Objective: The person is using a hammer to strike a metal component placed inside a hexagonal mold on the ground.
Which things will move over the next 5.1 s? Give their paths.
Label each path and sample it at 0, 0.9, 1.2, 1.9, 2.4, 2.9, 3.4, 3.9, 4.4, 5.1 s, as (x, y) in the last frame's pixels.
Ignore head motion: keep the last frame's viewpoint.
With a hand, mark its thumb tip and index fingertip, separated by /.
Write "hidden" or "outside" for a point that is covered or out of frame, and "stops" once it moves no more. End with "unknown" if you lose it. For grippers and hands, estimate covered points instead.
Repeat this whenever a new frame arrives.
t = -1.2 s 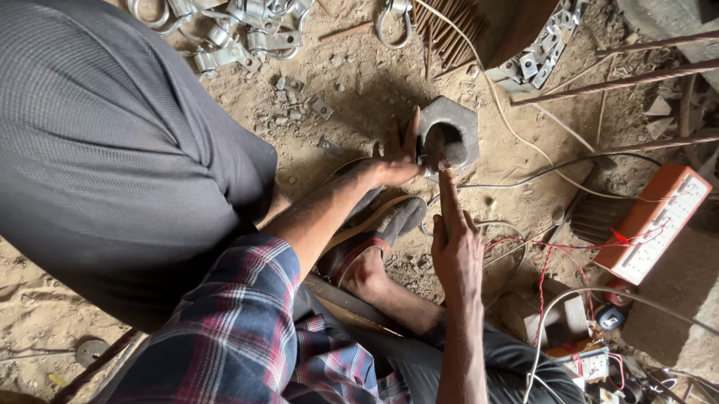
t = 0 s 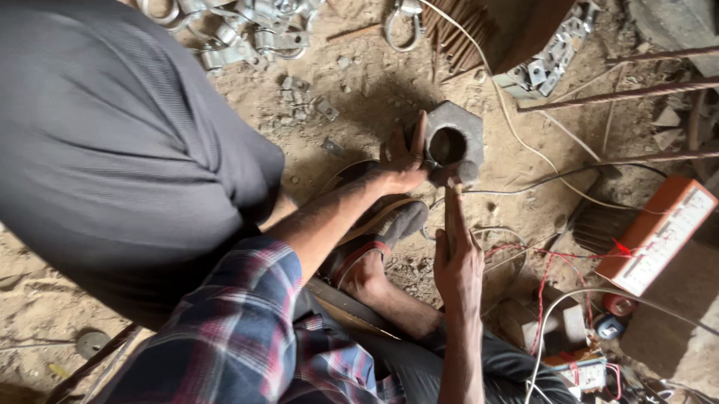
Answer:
ball-peen hammer with wooden handle: (454, 193) (455, 193) (453, 195) (454, 194) (460, 194) (467, 205) (467, 208) (466, 203) (468, 210) (473, 211)
left hand: (437, 159)/(419, 112) (434, 160)/(420, 112) (434, 163)/(419, 113) (433, 161)/(419, 113) (428, 166)/(420, 112) (422, 188)/(433, 143) (429, 174)/(425, 159) (413, 196)/(429, 128) (403, 190)/(430, 127) (403, 197)/(427, 127)
right hand: (443, 230)/(457, 191) (442, 225)/(462, 192) (441, 226)/(462, 196) (443, 222)/(463, 196) (445, 224)/(465, 194) (447, 237)/(472, 204) (447, 240)/(475, 207) (448, 234)/(475, 204) (452, 234)/(473, 208) (447, 240)/(479, 218)

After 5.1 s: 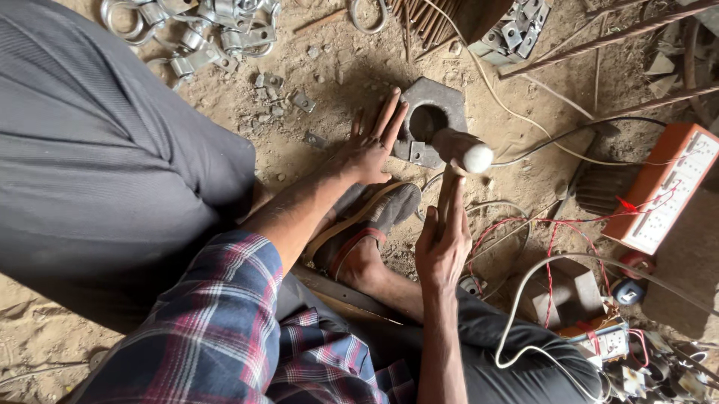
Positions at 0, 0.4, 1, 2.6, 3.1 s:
ball-peen hammer with wooden handle: (455, 175) (427, 173) (442, 172) (452, 175) (439, 176)
left hand: (391, 177)/(403, 102) (389, 187)/(400, 107) (397, 142)/(407, 120) unknown
right hand: (435, 209)/(462, 181) (415, 206)/(432, 170) (427, 209)/(452, 172) (436, 213)/(463, 175) (420, 209)/(447, 179)

